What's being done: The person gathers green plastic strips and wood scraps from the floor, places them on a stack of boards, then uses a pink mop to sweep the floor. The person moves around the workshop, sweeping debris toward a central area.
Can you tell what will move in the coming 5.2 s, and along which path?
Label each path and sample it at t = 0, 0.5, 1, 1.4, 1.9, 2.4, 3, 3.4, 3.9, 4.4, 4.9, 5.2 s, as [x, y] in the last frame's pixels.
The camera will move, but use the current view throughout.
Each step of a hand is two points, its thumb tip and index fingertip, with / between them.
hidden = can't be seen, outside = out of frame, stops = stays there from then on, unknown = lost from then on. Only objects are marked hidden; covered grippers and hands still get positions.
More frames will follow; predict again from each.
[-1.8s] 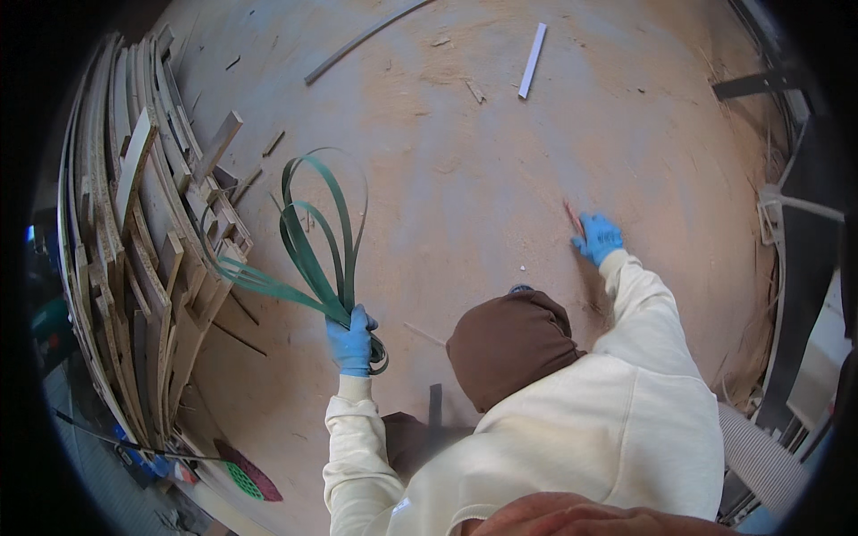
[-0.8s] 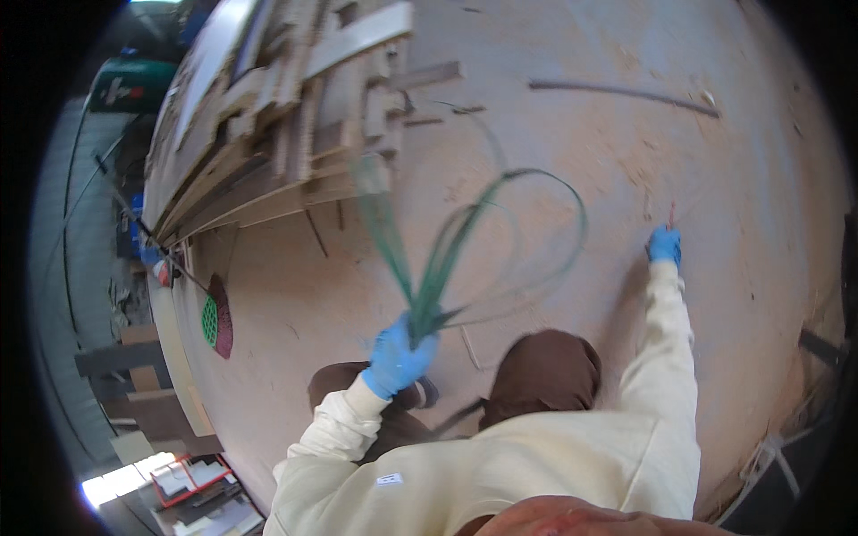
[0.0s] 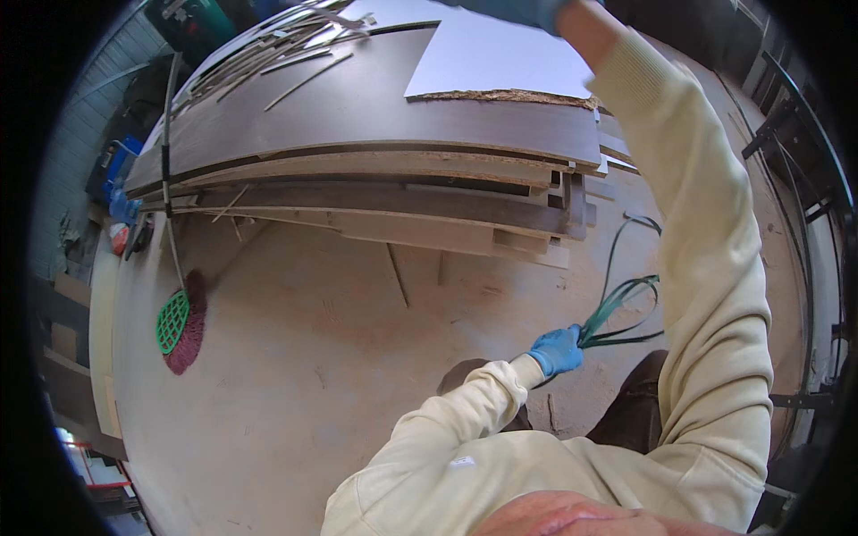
bundle of green plastic straps: [617, 306] [609, 297] [571, 295] [558, 298] [553, 307] [555, 303] [554, 301] [559, 297] [569, 306] [553, 320] [519, 338] [483, 352]
long dark brown wood strip: [684, 237] [684, 237] [671, 230] [657, 234] [606, 235] [606, 248] [593, 224] [591, 240] [733, 282] hidden hidden hidden
short brown wood offcut: [578, 215] [578, 215] [578, 215] [578, 215] hidden hidden hidden [548, 229] [723, 250] hidden hidden hidden
left hand: [576, 349]/[574, 338] [566, 341]/[560, 325] [546, 320]/[540, 307] [539, 324]/[532, 313] [529, 338]/[524, 325] [535, 335]/[531, 324] [536, 335]/[528, 323] [539, 335]/[533, 320] [531, 335]/[530, 328] [512, 349]/[511, 342] [503, 356]/[502, 349] [480, 369]/[474, 359]
right hand: outside [716, 195]/[722, 199] [660, 234]/[662, 220] [641, 224]/[639, 224] [571, 219]/[570, 220] [576, 228]/[574, 228] [551, 218]/[547, 216] [564, 242]/[565, 243] [724, 265]/[729, 261] outside [388, 294]/[386, 277] [415, 278]/[441, 250]

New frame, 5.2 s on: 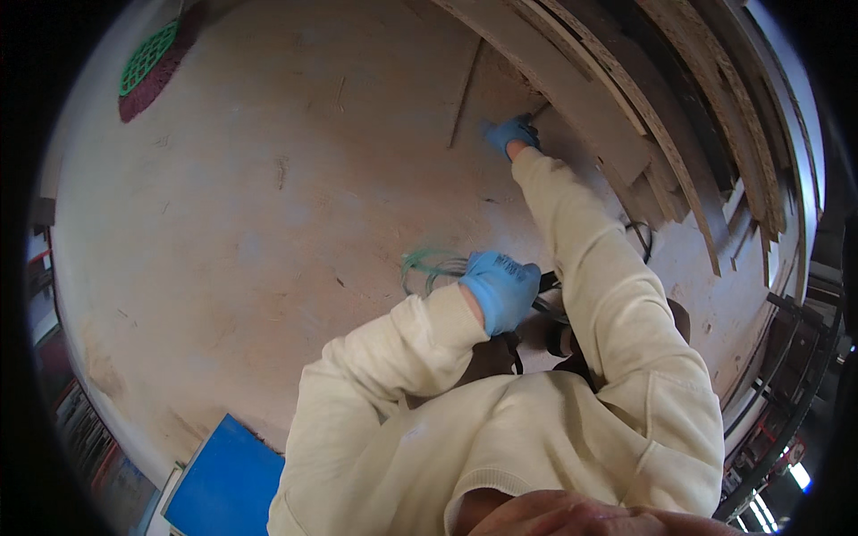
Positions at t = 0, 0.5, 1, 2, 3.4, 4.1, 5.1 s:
bundle of green plastic straps: [536, 281] [523, 275] [537, 277] [420, 408] hidden hidden hidden
long thin wood stick: [465, 91] [465, 91] [524, 121] hidden hidden hidden hidden
left hand: [519, 298]/[520, 282] [505, 291]/[505, 275] [518, 292]/[519, 280] [381, 530]/[373, 500] unknown
right hand: [482, 122]/[529, 115] [477, 116]/[522, 102] [506, 141]/[516, 135] unknown

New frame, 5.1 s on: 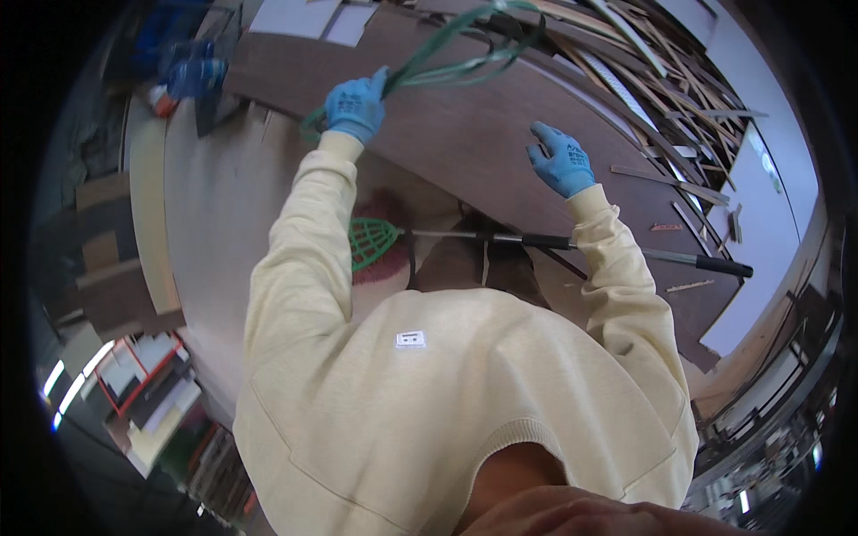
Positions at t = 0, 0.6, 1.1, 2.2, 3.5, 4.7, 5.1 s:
bundle of green plastic straps: [436, 60] [366, 93] [387, 50] outside outside outside outside
long white laminated strip: [627, 33] [627, 33] [627, 33] [627, 33] [612, 13] outside outside
left hand: [376, 96]/[385, 72] [308, 162]/[308, 131] [314, 106]/[319, 78] outside outside outside [346, 21]/[348, 11]
right hand: [533, 151]/[536, 130] [518, 231]/[521, 214] [515, 223]/[519, 206] [459, 110]/[508, 104] outside outside outside

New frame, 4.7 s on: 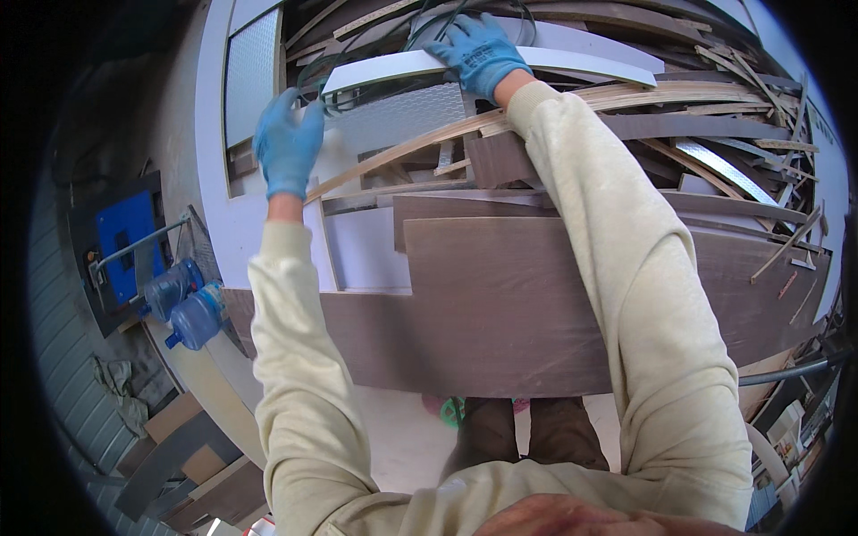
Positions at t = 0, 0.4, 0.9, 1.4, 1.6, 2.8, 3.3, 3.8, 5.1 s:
pink mop with green frame and metal handle: [452, 410] [452, 410] [452, 410] [452, 410] [452, 410] [591, 489] [637, 479] [627, 506] [824, 416]
long white laminated strip: [489, 58] [481, 61] [493, 74] [506, 76] [506, 76] hidden hidden hidden hidden
left hand: [322, 108]/[302, 92] [364, 265]/[354, 244] [387, 317]/[377, 296] [403, 349]/[394, 327] [457, 376]/[455, 357] [747, 366]/[744, 332] [721, 466]/[719, 463] [705, 500]/[702, 489] unknown
right hand: [449, 71]/[432, 43] [460, 72]/[452, 51] [481, 83]/[474, 69] [570, 206]/[571, 180] [604, 357]/[606, 342] [660, 439]/[652, 436] [689, 452]/[695, 451] outside unknown

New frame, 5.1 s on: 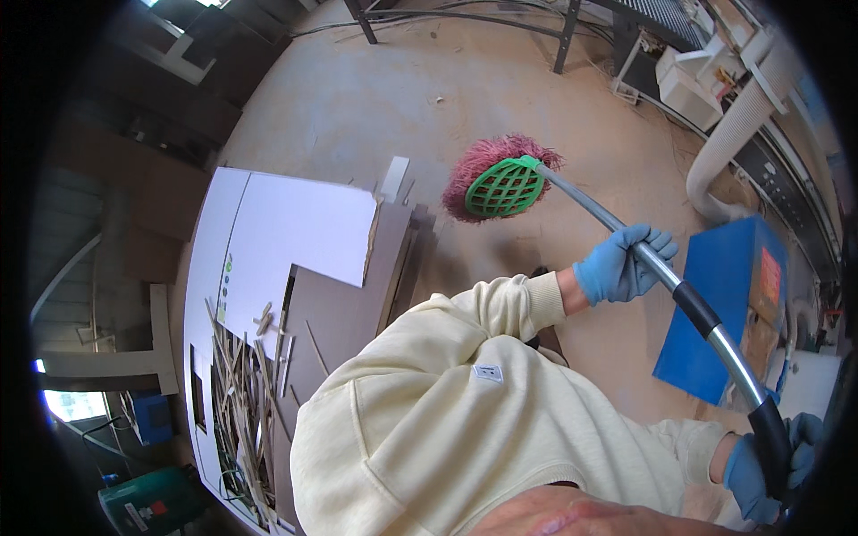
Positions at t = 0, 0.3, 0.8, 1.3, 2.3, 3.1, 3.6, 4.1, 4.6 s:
pink mop with green frame and metal handle: [503, 185] [486, 98] [414, 44] [398, 20] outside outside outside outside outside
left hand: [648, 227]/[653, 237] [605, 101]/[612, 108] [488, 41]/[496, 43] [463, 27]/[470, 31] [419, 20]/[418, 20] [394, 58]/[393, 60] [389, 50]/[389, 51] [418, 25]/[416, 25] [408, 39]/[408, 39]

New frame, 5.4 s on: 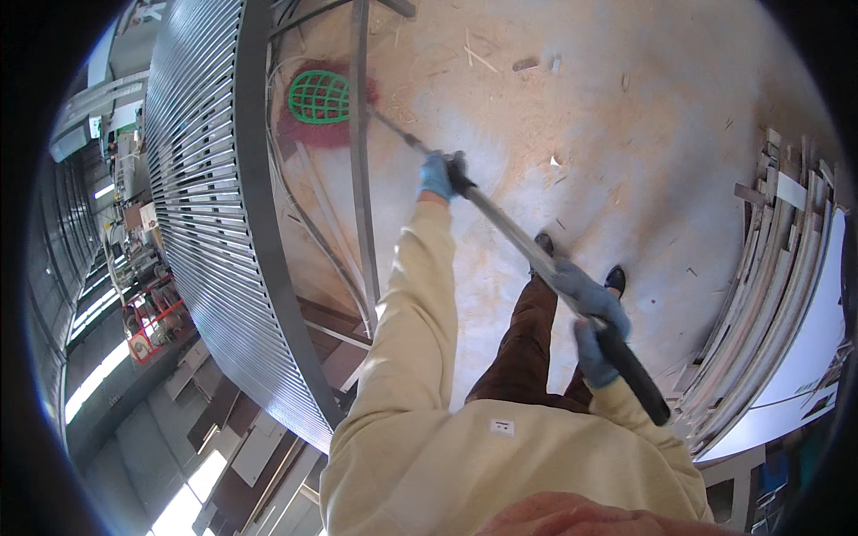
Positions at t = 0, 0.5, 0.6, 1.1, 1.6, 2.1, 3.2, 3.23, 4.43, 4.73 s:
pink mop with green frame and metal handle: [323, 99] [451, 60] [435, 69] [347, 175] [520, 104] [381, 175] [314, 218] [315, 205] outside outside
left hand: [438, 148]/[455, 151] [679, 282]/[673, 284] [671, 290]/[669, 295] [478, 224]/[485, 227] [682, 295]/[680, 296] [629, 298]/[630, 300] [475, 233]/[481, 234] [476, 227]/[483, 228] [771, 216]/[770, 221] [743, 190]/[742, 193]
right hand: [578, 326]/[579, 311] [739, 512]/[742, 495] [740, 501]/[741, 483] [633, 424]/[630, 407] [721, 526]/[727, 508] [744, 484]/[743, 474] [641, 450]/[640, 435] [639, 446]/[636, 431] unknown

